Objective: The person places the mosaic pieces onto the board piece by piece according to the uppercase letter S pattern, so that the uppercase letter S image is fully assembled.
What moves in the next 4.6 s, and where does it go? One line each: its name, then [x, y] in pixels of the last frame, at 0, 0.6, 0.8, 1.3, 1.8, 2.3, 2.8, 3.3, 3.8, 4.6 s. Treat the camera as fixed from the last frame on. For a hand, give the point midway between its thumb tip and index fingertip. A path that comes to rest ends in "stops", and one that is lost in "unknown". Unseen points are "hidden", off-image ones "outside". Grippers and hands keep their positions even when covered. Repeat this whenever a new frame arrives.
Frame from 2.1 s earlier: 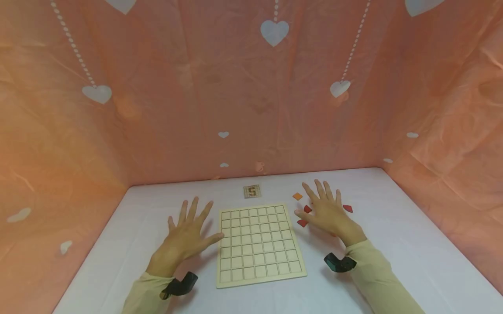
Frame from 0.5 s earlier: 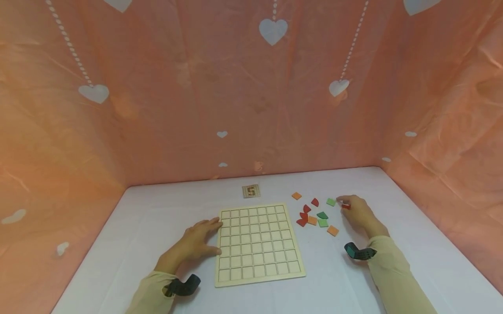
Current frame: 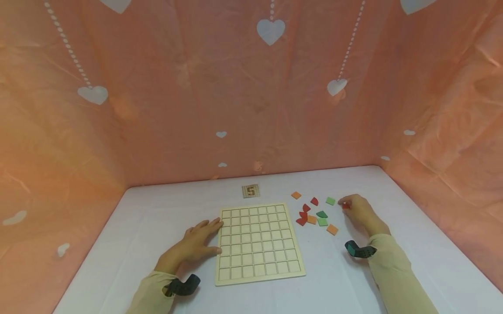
red quarter-circle mosaic piece: [346, 206] [333, 201] [326, 199] [306, 198] [287, 198] [274, 203] [264, 215] [262, 218] stops
right hand: [338, 208] [329, 199] [323, 197] [303, 197] [286, 197] [270, 200] [260, 213] [257, 216] [257, 219] [264, 206]

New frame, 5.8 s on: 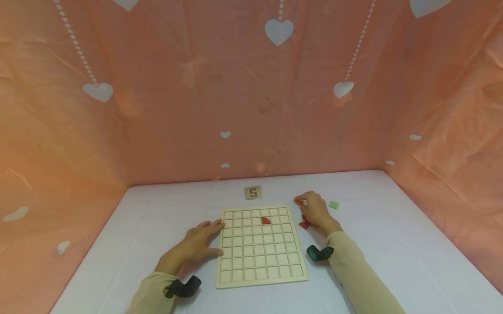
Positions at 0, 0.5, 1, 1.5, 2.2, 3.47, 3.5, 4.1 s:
orange square mosaic piece: [299, 201] [298, 205] [281, 206] [259, 211] [257, 219] stops
right hand: [294, 202] [293, 206] [275, 206] [253, 211] [251, 220] [252, 232] [252, 232] [254, 229]

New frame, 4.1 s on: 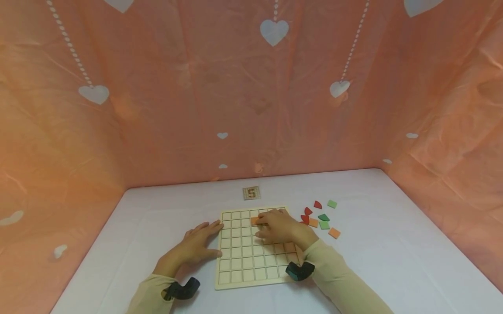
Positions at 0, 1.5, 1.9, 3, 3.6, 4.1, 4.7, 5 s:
red quarter-circle mosaic piece: hidden [307, 209] [307, 209] [304, 208] [279, 202] [254, 211] [245, 221] [245, 223]
right hand: [252, 229] [301, 210] [302, 212] [302, 208] [277, 202] [250, 212] [241, 221] [240, 226]

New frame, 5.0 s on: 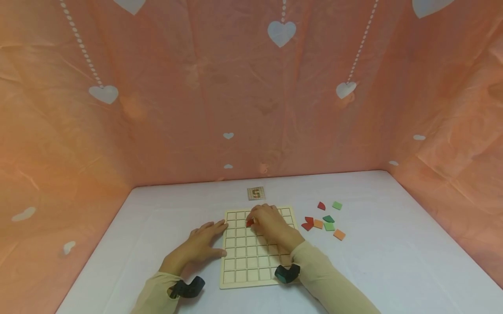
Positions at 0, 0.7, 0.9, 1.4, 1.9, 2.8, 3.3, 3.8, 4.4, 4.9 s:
light green square mosaic piece: [337, 205] [337, 205] [337, 205] [337, 205] [337, 205] [337, 205] [334, 203] [323, 195] [297, 201] [274, 205]
right hand: [245, 226] [245, 230] [245, 229] [250, 222] [269, 213] [335, 204] [332, 205] [320, 196] [294, 202] [271, 206]

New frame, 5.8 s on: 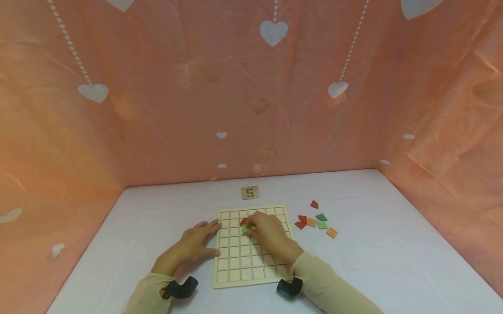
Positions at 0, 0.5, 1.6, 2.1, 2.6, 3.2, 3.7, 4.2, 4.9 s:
red quarter-circle mosaic piece: [302, 219] [302, 219] [302, 219] [302, 219] [302, 219] [302, 219] [302, 217] [296, 210] [278, 214]
right hand: [242, 230] [242, 234] [240, 236] [243, 236] [268, 214] [299, 204] [297, 221] [291, 211] [272, 215]

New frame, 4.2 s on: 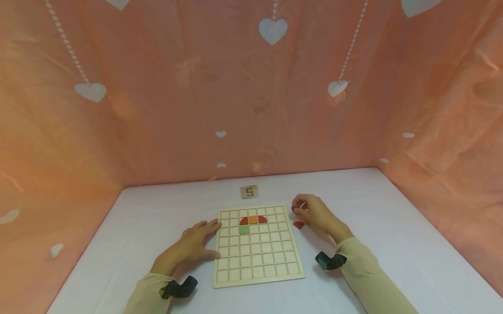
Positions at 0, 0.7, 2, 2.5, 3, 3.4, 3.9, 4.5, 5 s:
red quarter-circle mosaic piece: [296, 209] [278, 214] [245, 238] stops
right hand: [290, 210] [272, 215] [239, 240] [241, 242] stops

